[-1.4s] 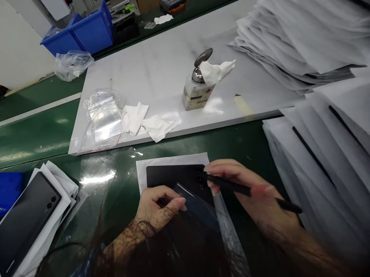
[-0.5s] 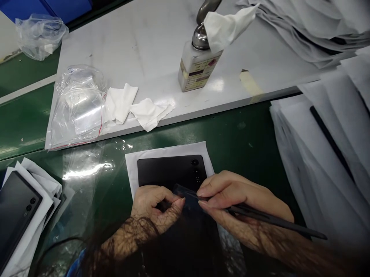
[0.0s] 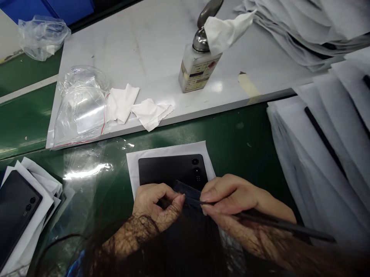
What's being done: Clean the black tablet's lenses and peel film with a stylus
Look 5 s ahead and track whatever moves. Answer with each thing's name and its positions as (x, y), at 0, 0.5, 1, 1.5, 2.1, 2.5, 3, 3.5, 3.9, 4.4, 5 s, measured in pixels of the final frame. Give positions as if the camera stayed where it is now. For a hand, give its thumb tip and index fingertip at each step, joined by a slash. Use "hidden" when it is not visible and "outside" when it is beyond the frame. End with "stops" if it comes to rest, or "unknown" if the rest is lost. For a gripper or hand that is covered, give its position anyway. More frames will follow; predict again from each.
black tweezer-like stylus: (266, 221) (253, 176) (248, 175) (248, 175) (258, 211) (258, 216) (254, 186) (246, 185) (247, 186) (245, 187) (232, 198)
right hand: (199, 197)/(213, 215) (208, 160)/(224, 170) (205, 160)/(220, 172) (206, 160)/(217, 171) (202, 194)/(211, 212) (202, 197)/(212, 215) (210, 168)/(223, 178) (208, 168)/(218, 180) (211, 170)/(220, 180) (210, 171)/(216, 181) (221, 176)/(196, 171)

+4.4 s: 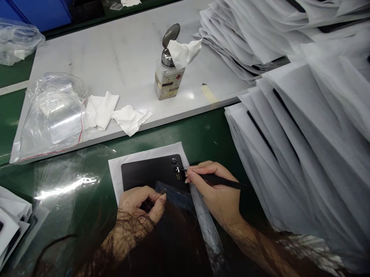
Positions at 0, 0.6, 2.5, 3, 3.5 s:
black tablet: (161, 214) (161, 214) (166, 204) (164, 210) (112, 225)
black tweezer-like stylus: (214, 178) (206, 190) hidden (207, 189) hidden
clear plastic film sheet: (172, 205) (173, 205) (151, 178) (150, 178) (98, 165)
left hand: (159, 191)/(160, 208) (159, 192)/(160, 207) (133, 149)/(136, 168) (129, 149)/(139, 165) (102, 147)/(110, 157)
right hand: (187, 168)/(192, 176) (196, 172)/(175, 170) unknown

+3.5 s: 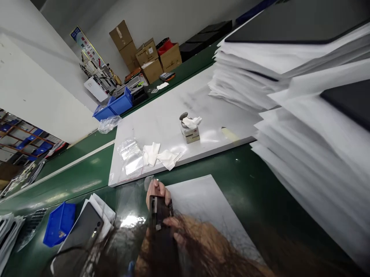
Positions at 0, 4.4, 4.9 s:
black tablet: (163, 240) (166, 243) (164, 252)
black tweezer-like stylus: hidden (191, 224) (184, 214)
clear plastic film sheet: (151, 192) hidden (161, 202)

